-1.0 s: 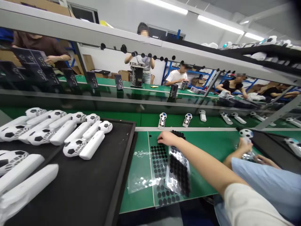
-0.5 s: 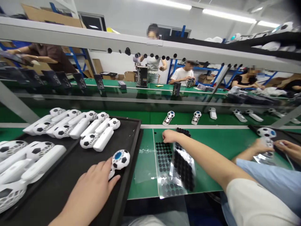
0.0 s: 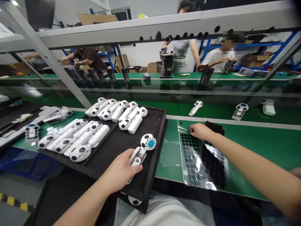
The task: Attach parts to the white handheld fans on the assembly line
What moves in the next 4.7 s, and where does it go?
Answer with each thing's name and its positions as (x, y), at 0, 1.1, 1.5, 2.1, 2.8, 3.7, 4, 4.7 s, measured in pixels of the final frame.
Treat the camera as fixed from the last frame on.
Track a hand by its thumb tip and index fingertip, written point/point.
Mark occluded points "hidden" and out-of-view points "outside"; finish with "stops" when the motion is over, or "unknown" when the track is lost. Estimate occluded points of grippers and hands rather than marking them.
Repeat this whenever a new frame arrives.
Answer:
white soccer-ball handheld fan: (141, 154) (167, 142) (168, 142) (167, 143) (163, 141) (185, 110) (193, 105) (201, 103)
white soccer-ball handheld fan: (137, 119) (137, 119) (137, 119) (137, 119) (137, 119) (137, 119) (139, 115) (148, 121)
left hand: (140, 164)/(139, 157) (165, 160)/(163, 145) (165, 161)/(163, 146) (164, 161)/(162, 145) (163, 161)/(162, 145) (142, 120)/(133, 109) (136, 120)/(130, 115) (149, 126)/(147, 123)
right hand: (190, 133)/(192, 133) (167, 157)/(165, 161) (169, 159)/(166, 163) (166, 158)/(166, 164) (169, 158)/(164, 163) (178, 113)/(179, 113) (187, 106)/(189, 106) (190, 130)/(192, 129)

